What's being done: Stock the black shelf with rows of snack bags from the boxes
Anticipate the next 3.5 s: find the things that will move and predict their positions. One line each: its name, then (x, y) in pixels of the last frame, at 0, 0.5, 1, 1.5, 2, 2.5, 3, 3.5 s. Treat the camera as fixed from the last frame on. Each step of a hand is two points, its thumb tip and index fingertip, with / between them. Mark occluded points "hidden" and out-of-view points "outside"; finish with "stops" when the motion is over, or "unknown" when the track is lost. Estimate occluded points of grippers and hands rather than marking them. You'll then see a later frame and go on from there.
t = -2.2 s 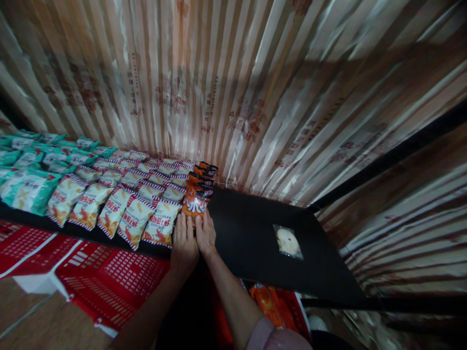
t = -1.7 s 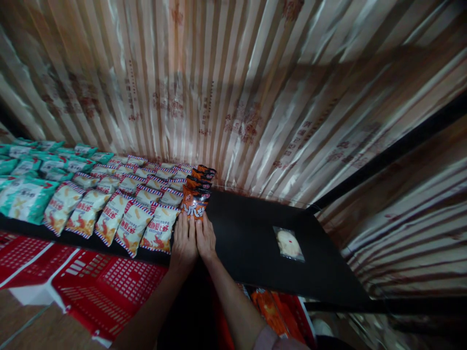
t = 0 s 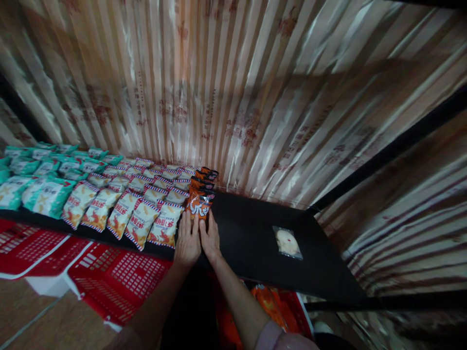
right hand: (202, 221)/(209, 211) (202, 227)/(206, 214) (202, 225)/(204, 213) (202, 226)/(204, 214) (211, 219)/(212, 210) (206, 209)/(201, 205) (215, 201)/(207, 198) (210, 206)/(206, 200)

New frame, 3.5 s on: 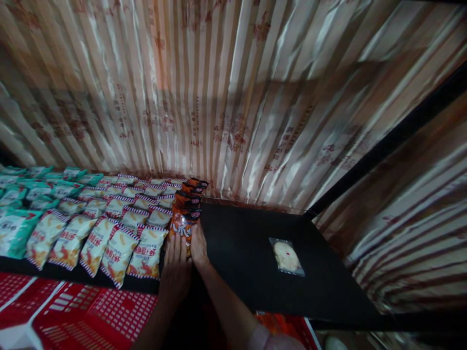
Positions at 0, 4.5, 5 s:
right hand: (197, 224)/(194, 217) outside/(274, 343) outside

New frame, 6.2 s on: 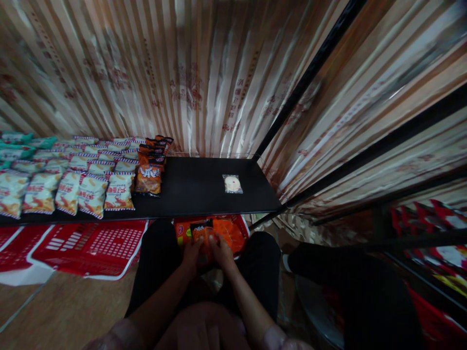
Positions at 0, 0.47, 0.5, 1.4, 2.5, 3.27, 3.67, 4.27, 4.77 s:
orange snack bag: (204, 244) (206, 246) (206, 246) (203, 249) (200, 240) (200, 236) (200, 234) (194, 226) (196, 225)
left hand: (204, 237)/(202, 238) (206, 241)/(203, 240) (206, 241)/(203, 241) (197, 230)/(201, 236) unknown
right hand: (211, 237)/(214, 234) (213, 230)/(208, 234) (213, 230)/(208, 234) (209, 231)/(206, 235) (204, 237)/(200, 240) (206, 234)/(203, 237) (206, 232)/(202, 232) (200, 237)/(201, 224) (200, 235)/(202, 226)

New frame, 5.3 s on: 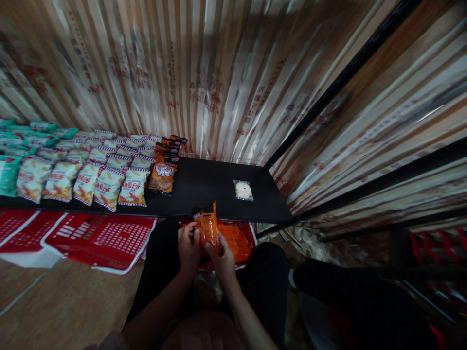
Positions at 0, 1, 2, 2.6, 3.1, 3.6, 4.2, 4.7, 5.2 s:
orange snack bag: (208, 229) (203, 227) (199, 225) (191, 226) (187, 223) (186, 217) (185, 217) (184, 228) (182, 235)
left hand: (196, 229)/(196, 225) (193, 231)/(196, 229) (199, 231)/(203, 237) (188, 228)/(193, 231) (183, 224)/(188, 227) (187, 233)/(183, 223) (185, 245)/(183, 225) (179, 254)/(180, 231) (172, 264)/(177, 236)
right hand: (208, 243)/(214, 230) (203, 246)/(207, 230) (203, 245)/(197, 233) (199, 236)/(203, 226) (191, 236)/(192, 228) (188, 231)/(194, 224) (187, 228)/(192, 220) (189, 220)/(191, 217) (195, 207)/(196, 214)

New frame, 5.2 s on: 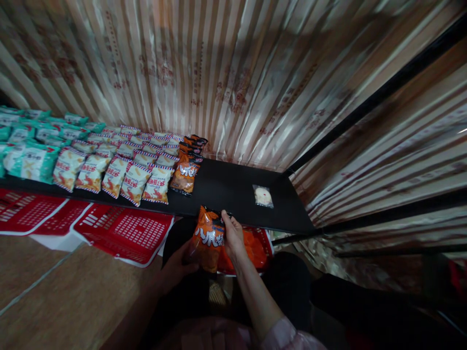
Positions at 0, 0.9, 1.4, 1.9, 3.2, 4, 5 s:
orange snack bag: (209, 238) (204, 226) (205, 218) (203, 215) (197, 200) (190, 189) (185, 186)
left hand: (201, 267)/(203, 238) (201, 250)/(202, 229) (203, 243)/(203, 225) (198, 237)/(197, 223) (186, 219)/(182, 208) (188, 219)/(184, 203) (184, 213)/(181, 198)
right hand: (223, 211)/(222, 218) (215, 219)/(209, 221) (206, 230)/(207, 220) (201, 233)/(204, 219) (194, 213)/(199, 202) (189, 200)/(193, 190) (184, 196)/(187, 188)

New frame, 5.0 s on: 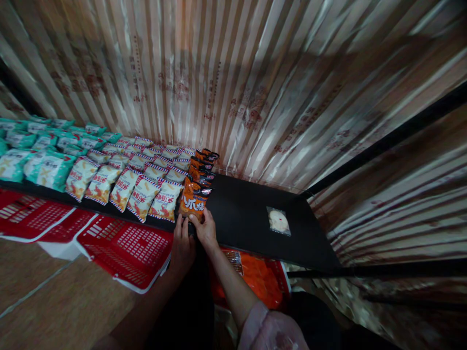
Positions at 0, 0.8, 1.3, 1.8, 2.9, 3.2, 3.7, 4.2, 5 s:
left hand: (190, 235)/(188, 218) (187, 223)/(186, 211) (190, 218)/(188, 206) stops
right hand: (191, 216)/(195, 206) (193, 216)/(195, 210) (194, 217)/(198, 207) (203, 205)/(205, 197) (203, 202)/(202, 198) stops

